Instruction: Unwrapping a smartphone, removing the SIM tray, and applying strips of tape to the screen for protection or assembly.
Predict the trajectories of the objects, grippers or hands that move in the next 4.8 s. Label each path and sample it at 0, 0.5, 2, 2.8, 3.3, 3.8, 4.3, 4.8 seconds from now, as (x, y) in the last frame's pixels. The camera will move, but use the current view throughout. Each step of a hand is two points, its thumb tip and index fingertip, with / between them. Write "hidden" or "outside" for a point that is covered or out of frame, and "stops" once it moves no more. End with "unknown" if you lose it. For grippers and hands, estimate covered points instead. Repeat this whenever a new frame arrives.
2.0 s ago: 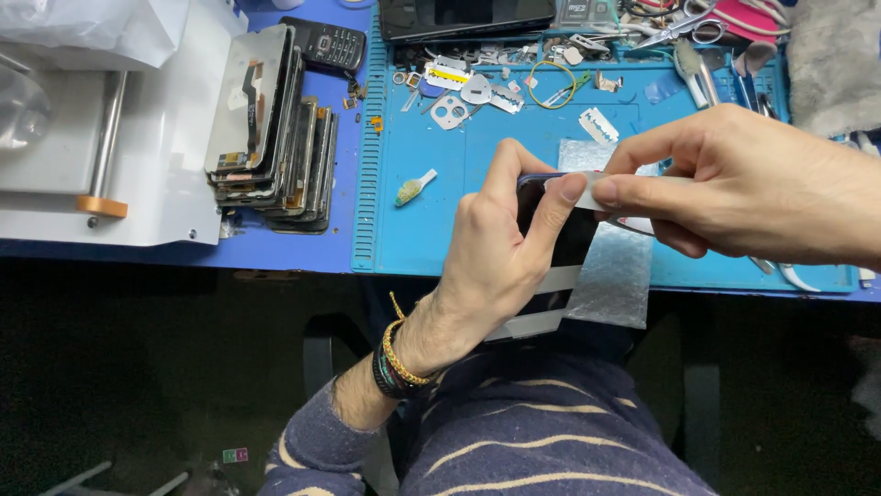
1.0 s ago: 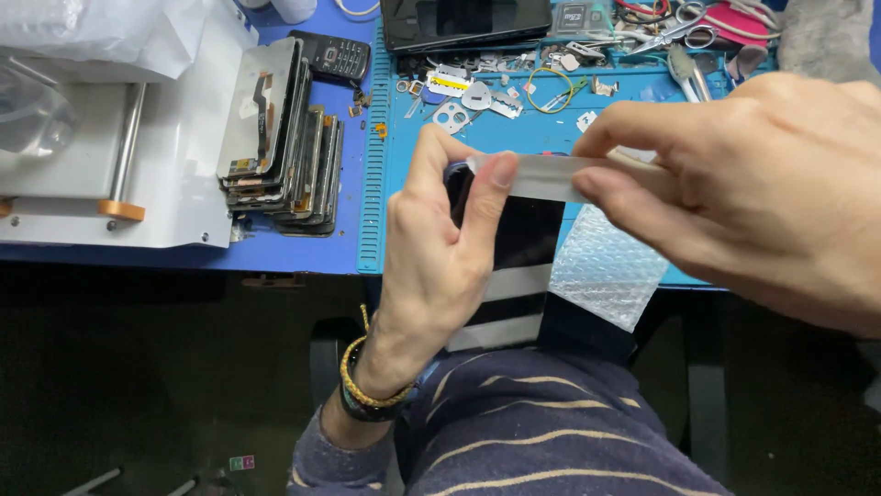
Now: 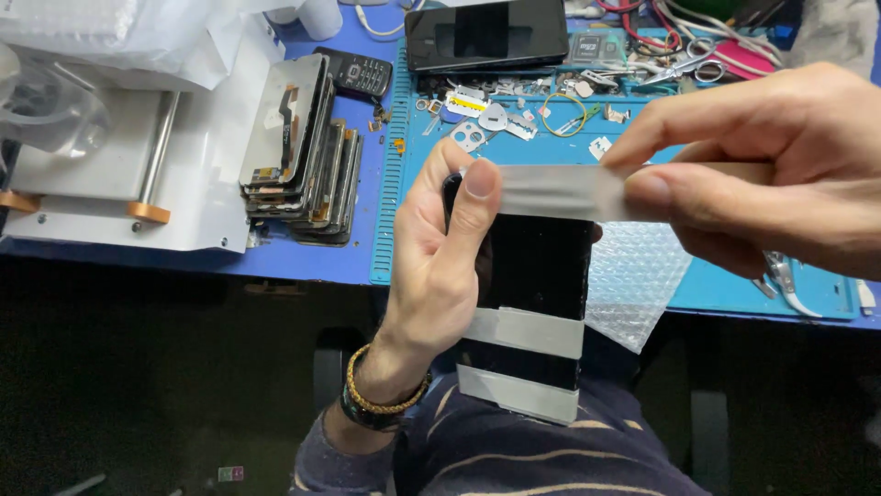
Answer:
dark blue smartphone with tape strips: (526, 287) (532, 304) (529, 230) (539, 175) (517, 139) (505, 140) (477, 168) (465, 171)
roll of masking tape: (730, 176) (714, 191) (675, 131) (648, 112) (586, 107) (582, 114) (569, 95) (546, 88)
left hand: (485, 179)/(486, 213) (483, 188)/(503, 212) (536, 96)/(537, 133) (556, 101)/(540, 85) (531, 138)/(527, 72) (509, 164)/(520, 83) (470, 179)/(500, 95) (459, 168)/(482, 96)
right hand: (661, 192)/(623, 189) (655, 215)/(620, 213) (602, 152)/(597, 154) (597, 129)/(595, 134) (556, 146)/(541, 125) (548, 178)/(529, 139) (539, 163)/(541, 136) (516, 147)/(517, 122)

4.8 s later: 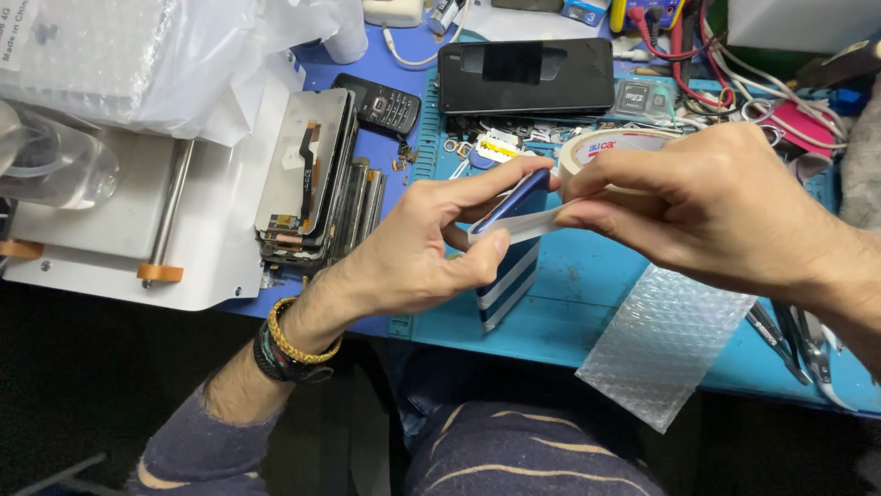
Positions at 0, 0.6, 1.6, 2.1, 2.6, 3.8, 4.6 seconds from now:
dark blue smartphone with tape strips: (511, 248) (508, 244) (531, 268) (548, 302) (546, 317) (571, 264) (532, 246)
roll of masking tape: (622, 168) (617, 166) (650, 189) (669, 222) (650, 258) (661, 218) (617, 223)
left hand: (505, 246)/(540, 159) (520, 213)/(535, 168) (560, 210)/(564, 205) (575, 226)/(567, 241) (573, 275)/(560, 279) (606, 211)/(589, 182) (540, 277)/(560, 173)
right hand: (575, 230)/(580, 200) (573, 211)/(573, 185) (609, 216)/(612, 198) (644, 237)/(628, 222) (630, 293)/(622, 271) (620, 206)/(600, 216) (582, 276)/(555, 243)

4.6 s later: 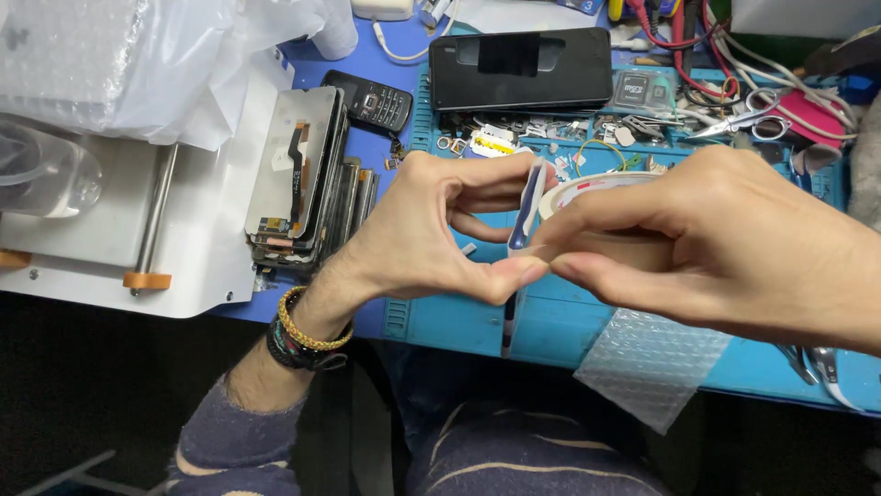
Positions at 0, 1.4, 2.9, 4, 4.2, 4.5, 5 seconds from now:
dark blue smartphone with tape strips: (520, 245) (507, 262) (505, 299) (520, 323) (535, 346) (547, 345) (518, 322)
roll of masking tape: (608, 220) (601, 171) (848, 388) hidden hidden hidden hidden
left hand: (528, 278)/(549, 167) (504, 235)/(524, 200) (487, 205)/(463, 208) (509, 229)/(489, 238) (554, 256)/(528, 261) (593, 263)/(562, 271) (552, 219)/(529, 238)
right hand: (571, 277)/(545, 241) (568, 220)/(570, 199) (818, 404)/(852, 356) unknown

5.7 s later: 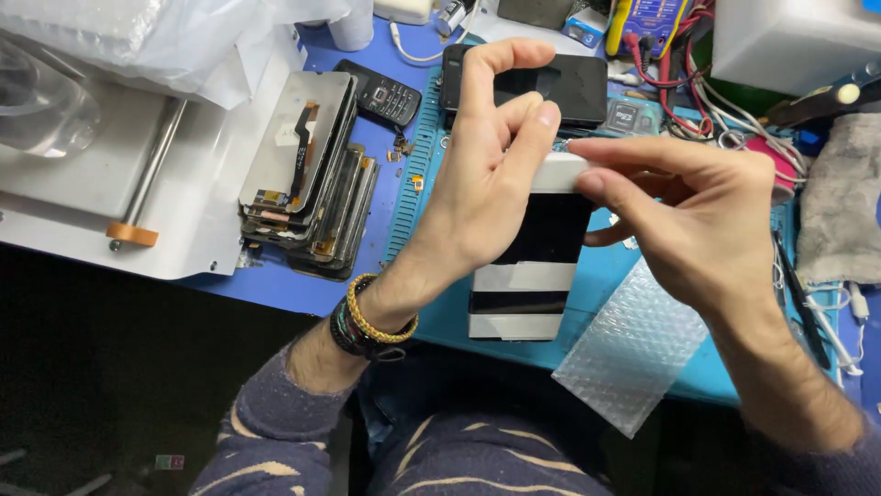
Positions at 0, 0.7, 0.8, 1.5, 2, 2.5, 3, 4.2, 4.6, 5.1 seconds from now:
dark blue smartphone with tape strips: (533, 248) (568, 243) (563, 263) (527, 298) (549, 339) (510, 300) (523, 310) (503, 302) (511, 310) (510, 304)
left hand: (552, 109)/(543, 69) (546, 149)/(571, 143) (554, 177)/(547, 167) (505, 226)/(481, 214) (538, 264)/(510, 252) (493, 225)/(472, 216) (508, 231)/(484, 220) (491, 230)/(471, 222) (511, 237)/(486, 232) (513, 232)/(488, 223)
right hand: (588, 177)/(585, 142) (629, 150)/(623, 124) (609, 165)/(602, 130) (569, 292)/(550, 283) (556, 259)/(573, 305) (554, 301)/(543, 285) (548, 260)/(554, 285) (535, 282)/(532, 280) (539, 269)/(538, 281) (538, 276)/(535, 275)

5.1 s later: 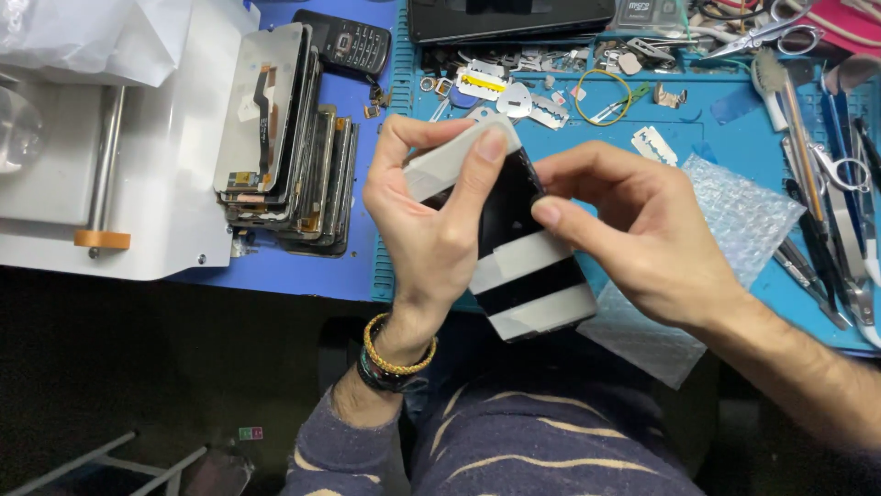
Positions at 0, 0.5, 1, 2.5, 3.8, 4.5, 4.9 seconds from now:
dark blue smartphone with tape strips: (511, 230) (515, 231) (521, 237) (546, 244) (505, 232) (506, 221) (506, 221)
left hand: (501, 147)/(474, 142) (504, 148)/(478, 144) (503, 148)/(476, 149) (522, 153)/(496, 158) (486, 146)/(460, 153) (477, 131)/(454, 140) (472, 128)/(451, 137)
right hand: (538, 195)/(537, 194) (547, 196)/(541, 192) (548, 171)/(537, 182) (553, 175)/(570, 196) (546, 204)/(546, 202) (546, 206)/(542, 191) (547, 208)/(542, 192)

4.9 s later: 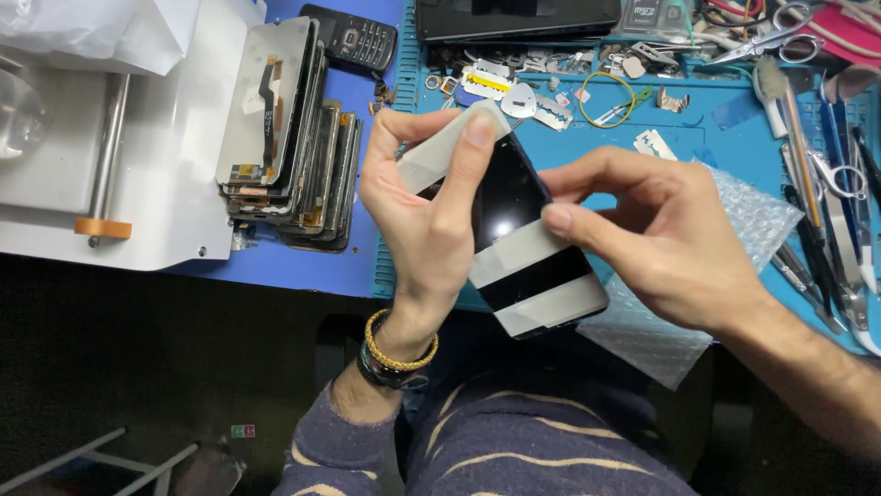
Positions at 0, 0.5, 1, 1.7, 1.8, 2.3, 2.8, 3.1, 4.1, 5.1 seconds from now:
dark blue smartphone with tape strips: (511, 223) (540, 245) (526, 234) (521, 234) (531, 235) (532, 240) (527, 238) (507, 229) (531, 224) (551, 252)
left hand: (481, 130)/(459, 139) (511, 149)/(487, 148) (497, 151)/(479, 158) (495, 148)/(477, 149) (503, 148)/(482, 150) (510, 153)/(490, 163) (497, 151)/(480, 160) (463, 139)/(450, 141) (487, 131)/(469, 133) (527, 137)/(509, 140)
right hand: (552, 212)/(547, 195) (548, 172)/(572, 207) (554, 183)/(558, 197) (547, 192)/(550, 195) (553, 178)/(559, 194) (547, 171)/(556, 193) (546, 172)/(551, 191) (546, 227)/(526, 178) (556, 188)/(572, 198) (553, 153)/(591, 201)

